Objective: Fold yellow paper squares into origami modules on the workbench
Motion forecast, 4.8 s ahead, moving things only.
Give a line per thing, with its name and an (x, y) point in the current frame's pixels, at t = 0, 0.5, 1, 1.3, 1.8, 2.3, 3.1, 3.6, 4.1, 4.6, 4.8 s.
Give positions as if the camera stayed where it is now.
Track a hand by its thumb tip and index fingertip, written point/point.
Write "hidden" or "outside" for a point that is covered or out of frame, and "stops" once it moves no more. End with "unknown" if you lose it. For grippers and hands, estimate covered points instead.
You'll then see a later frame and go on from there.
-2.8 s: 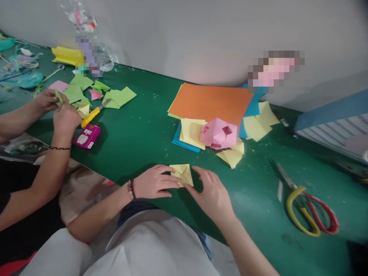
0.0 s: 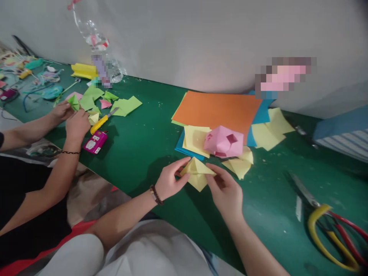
folded yellow origami paper: (197, 172) (198, 174) (197, 171) (195, 172) (192, 170) (188, 167) (193, 174) (195, 177) (190, 172) (196, 174) (195, 174)
left hand: (189, 174)/(192, 159) (189, 175)/(191, 162) (190, 172)/(187, 166) (189, 175)/(187, 166) (191, 174)/(191, 158) (191, 167)/(194, 162) (189, 166)/(195, 169) (191, 170)/(198, 172) (187, 163)/(190, 170) (195, 177)/(195, 176) (191, 173)/(191, 177)
right hand: (208, 173)/(207, 166) (205, 171)/(205, 171) (207, 171)/(207, 165) (208, 175)/(206, 167) (204, 177)/(199, 172) (196, 176)/(190, 168) (206, 168)/(203, 165) (198, 173)/(201, 174) (197, 182)/(199, 171) (202, 172)/(200, 169) (200, 171)/(200, 169)

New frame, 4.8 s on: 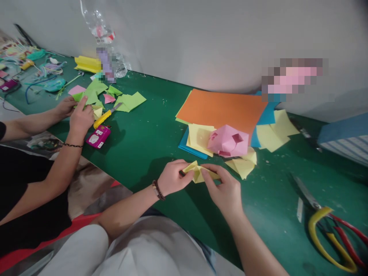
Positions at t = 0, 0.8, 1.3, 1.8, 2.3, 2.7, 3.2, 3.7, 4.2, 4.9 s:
folded yellow origami paper: (198, 172) (196, 170) (192, 165) (190, 165) (193, 166) (193, 167) (189, 171) (187, 173) (192, 169) (193, 171)
left hand: (194, 171)/(194, 175) (191, 165)/(186, 173) (188, 163)/(186, 165) (186, 160)/(182, 167) (189, 167)/(188, 163) (184, 168)/(190, 161) (186, 167)/(189, 163) (187, 169)/(189, 166) (189, 169)/(191, 160) (189, 168)/(190, 158)
right hand: (204, 169)/(203, 167) (211, 166)/(210, 161) (198, 164)/(197, 152) (196, 164)/(200, 151) (198, 165)/(198, 162) (198, 166)/(196, 163) (195, 170)/(195, 168) (194, 172)/(191, 168) (198, 168)/(195, 164) (195, 167)/(195, 168)

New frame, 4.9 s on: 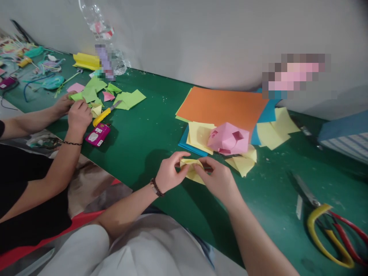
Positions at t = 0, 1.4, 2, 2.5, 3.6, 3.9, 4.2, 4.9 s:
folded yellow origami paper: (193, 169) (193, 168) (191, 164) (195, 163) (192, 161) (198, 160) (198, 160) (195, 159)
left hand: (188, 166)/(190, 156) (191, 162)/(189, 161) (190, 162)/(189, 162) (195, 159)/(192, 157) (192, 162)/(194, 157) (197, 159)/(194, 164) (196, 158)/(194, 166) (190, 156)/(192, 161)
right hand: (195, 164)/(195, 166) (196, 161)/(198, 164) (198, 161)/(200, 161) (200, 160)/(203, 158) (200, 161)/(205, 151) (206, 159)/(212, 149) (206, 159)/(212, 148) (200, 158)/(203, 152)

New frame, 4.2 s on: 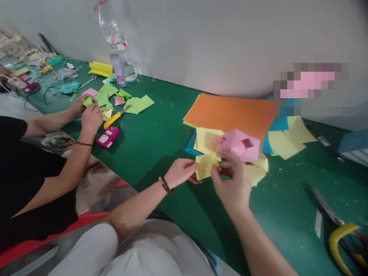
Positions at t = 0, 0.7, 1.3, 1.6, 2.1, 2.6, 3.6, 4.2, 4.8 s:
folded yellow origami paper: (206, 166) (203, 164) (202, 166) (199, 168) (200, 169) (200, 170) (197, 168) (195, 168) (200, 173)
left hand: (204, 164)/(202, 172) (198, 162)/(200, 167) (199, 161)/(202, 166) (197, 159)/(200, 166) (202, 163)/(202, 164) (199, 170)/(202, 165) (195, 168)/(202, 165) (195, 167)/(201, 164) (203, 169)/(204, 166)
right hand: (214, 165)/(221, 154) (208, 164)/(211, 158) (209, 165)/(212, 164) (209, 168)/(208, 166) (208, 169)/(204, 167) (207, 167)/(208, 169) (204, 170)/(205, 172) (204, 169)/(202, 170) (209, 169)/(207, 169)

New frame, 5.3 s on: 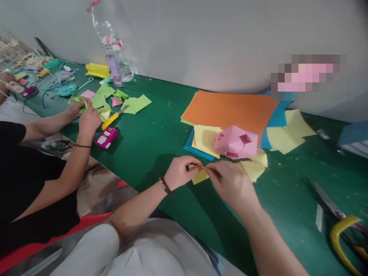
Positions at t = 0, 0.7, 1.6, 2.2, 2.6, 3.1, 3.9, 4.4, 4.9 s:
folded yellow origami paper: (200, 174) (199, 172) (204, 167) (200, 162) (199, 163) (202, 164) (203, 167) (197, 160) (194, 165)
left hand: (201, 167)/(203, 168) (199, 170)/(204, 165) (198, 166)/(202, 151) (201, 167)/(201, 147) (203, 171)/(199, 146) (205, 170)/(201, 156) (202, 163)/(201, 155) (196, 160)/(193, 149) (198, 165)/(198, 152)
right hand: (207, 168)/(207, 170) (207, 167)/(206, 168) (217, 166)/(217, 164) (207, 163)/(208, 150) (206, 163)/(207, 152) (204, 163)/(204, 153) (206, 163)/(201, 155) (208, 162)/(212, 153) (202, 167)/(198, 165)

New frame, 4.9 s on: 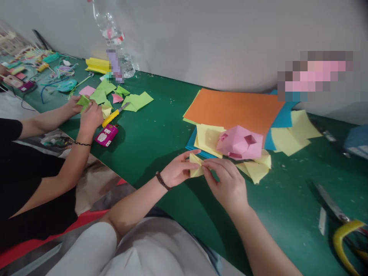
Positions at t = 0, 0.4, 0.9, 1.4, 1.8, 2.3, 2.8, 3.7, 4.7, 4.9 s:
folded yellow origami paper: (196, 166) (196, 166) (196, 167) (202, 168) (204, 168) (205, 158) (196, 159) (201, 165) (194, 161) (194, 163)
left hand: (201, 165)/(201, 152) (201, 167)/(202, 153) (202, 169)/(203, 155) (205, 172)/(203, 155) (201, 164)/(201, 155) (195, 154)/(195, 149) (196, 157)/(195, 149) (202, 162)/(202, 157) (196, 162)/(196, 154) (194, 162)/(195, 155)
right hand: (205, 168)/(201, 165) (204, 169)/(199, 166) (204, 170)/(199, 169) (211, 162)/(208, 156) (213, 162)/(210, 155) (214, 163)/(215, 155) (205, 172)/(202, 167) (212, 165)/(207, 162) (202, 168)/(198, 166) (200, 169)/(198, 167)

